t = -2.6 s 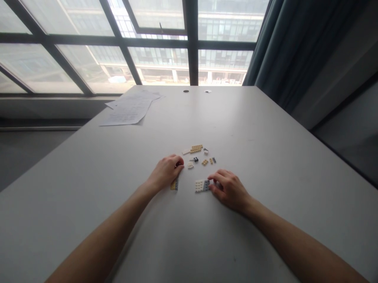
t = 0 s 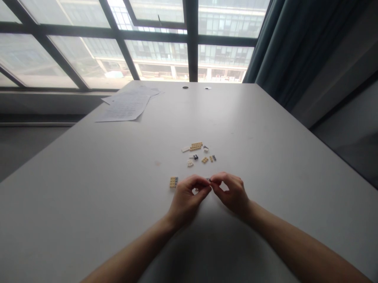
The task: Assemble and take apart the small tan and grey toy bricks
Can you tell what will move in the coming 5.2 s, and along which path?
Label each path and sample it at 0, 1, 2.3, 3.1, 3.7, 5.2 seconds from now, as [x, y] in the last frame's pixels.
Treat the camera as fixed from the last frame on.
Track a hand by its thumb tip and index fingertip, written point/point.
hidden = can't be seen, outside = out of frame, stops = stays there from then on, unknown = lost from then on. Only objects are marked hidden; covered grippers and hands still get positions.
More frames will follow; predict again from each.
small dark grey brick with pin: hidden [207, 180] hidden [186, 206] [187, 205] [185, 198]
small dark grey brick with pin: [210, 180] [211, 176] [194, 209] [193, 208] [192, 205] [188, 197]
left hand: [211, 187]/[210, 186] [205, 184]/[207, 180] [180, 210]/[186, 213] [184, 212]/[180, 214] [186, 207]/[188, 205] [192, 165]/[191, 160]
right hand: [213, 183]/[212, 185] [214, 179]/[210, 176] [198, 209]/[194, 212] [196, 210]/[194, 209] [195, 206]/[192, 206] [198, 200]/[197, 201]

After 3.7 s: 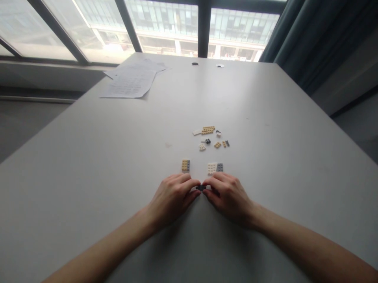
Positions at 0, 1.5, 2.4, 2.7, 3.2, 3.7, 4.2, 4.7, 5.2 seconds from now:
small dark grey brick with pin: [203, 188] [200, 181] stops
small white brick piece: [202, 148] [202, 147] [221, 169] [214, 171] [185, 182] stops
left hand: [198, 190]/[200, 188] [203, 149]/[202, 144] [222, 169]/[224, 170] [214, 173]/[214, 170] [182, 194]/[189, 191] [183, 185]/[187, 183] [213, 149]/[213, 142] [219, 142]/[218, 144] [220, 172]/[219, 174]
right hand: [206, 189]/[204, 189] [211, 184]/[209, 185] [224, 171]/[223, 169] [220, 178]/[217, 178] [217, 185]/[212, 187] [217, 185]/[213, 186] [217, 182]/[214, 184] [220, 181]/[216, 183] [225, 173]/[223, 173]

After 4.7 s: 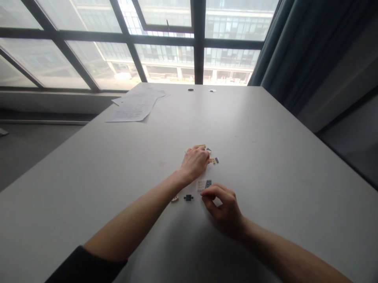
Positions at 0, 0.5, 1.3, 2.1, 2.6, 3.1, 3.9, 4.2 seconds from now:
short tan rectangular plate: [210, 160] [207, 168] [200, 190] [201, 188] [197, 193] [198, 196] [223, 184] [220, 183]
left hand: [209, 159]/[208, 161] [204, 189]/[203, 190] [196, 192]/[200, 195] [199, 192]/[197, 194] [197, 186]/[190, 187] [199, 188]/[195, 188] [173, 183]/[173, 176] [178, 187]/[178, 175]
right hand: [207, 198]/[203, 200] [207, 190]/[206, 190] [203, 189]/[204, 188] [205, 190]/[206, 179] [198, 200]/[202, 196] [198, 201]/[200, 185] [224, 188]/[221, 182] [222, 186]/[218, 181]

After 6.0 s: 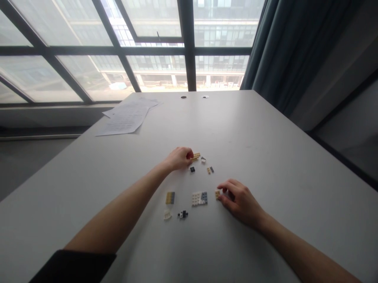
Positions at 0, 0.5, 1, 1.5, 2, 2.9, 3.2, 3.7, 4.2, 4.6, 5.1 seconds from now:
long thin tan plate: [195, 158] [199, 163] [205, 201] [206, 203] [202, 202] [204, 200] [208, 212] [204, 222] [198, 227] [198, 226] [198, 232]
left hand: [191, 161]/[193, 160] [195, 168]/[196, 168] [202, 204]/[208, 205] [204, 206]/[205, 207] [198, 198]/[199, 195] [200, 204]/[198, 203] [208, 221]/[207, 224] [205, 230]/[205, 238] [197, 236]/[199, 241] [200, 237]/[200, 236] [200, 228]/[202, 223]
right hand: [221, 195]/[218, 191] [223, 193]/[220, 188] [207, 205]/[208, 202] [208, 202]/[211, 204] [207, 205]/[206, 205] [215, 197]/[215, 200] [215, 197]/[214, 203] [209, 208]/[208, 204] [205, 216]/[200, 219] [202, 214]/[198, 219] [222, 188]/[220, 189]

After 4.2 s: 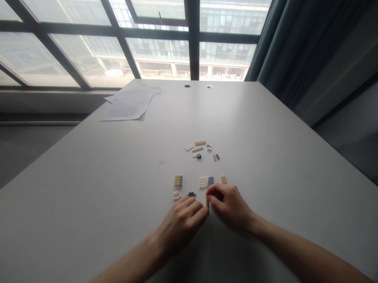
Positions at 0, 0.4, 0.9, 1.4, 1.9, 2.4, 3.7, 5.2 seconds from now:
long thin tan plate: [197, 149] [197, 149] [197, 149] [198, 149] [215, 161] [214, 178] [220, 200] [208, 200]
left hand: [204, 213]/[206, 217] [207, 214]/[206, 214] [207, 206]/[209, 202] [195, 148]/[195, 149] [211, 161]/[211, 162] [211, 179]/[211, 178] [205, 215]/[209, 209] [208, 221]/[214, 213]
right hand: [211, 197]/[207, 199] [208, 195]/[205, 199] [228, 172]/[226, 173] [230, 168]/[228, 169] [227, 168]/[225, 165] [217, 182]/[217, 180] [220, 195]/[215, 192] [214, 208]/[209, 200]

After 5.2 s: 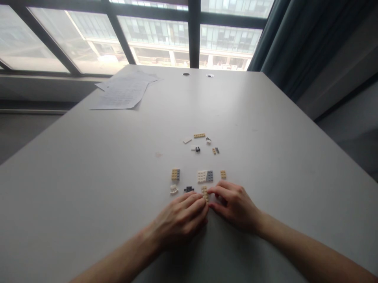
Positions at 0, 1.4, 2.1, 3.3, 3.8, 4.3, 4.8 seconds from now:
long tan brick: [199, 136] [201, 135] [219, 183] [217, 183] [217, 183] [220, 187] [218, 183]
left hand: [206, 216]/[212, 208] [200, 135]/[199, 136] [215, 185]/[219, 184] [213, 183]/[217, 178] [212, 185]/[217, 179] [215, 184]/[212, 187] [214, 183]/[211, 187]
right hand: [212, 203]/[207, 195] [213, 197]/[210, 196] [223, 185]/[222, 186] [223, 189]/[222, 178] [223, 189]/[221, 181] [228, 185]/[222, 185] [221, 190]/[221, 185]

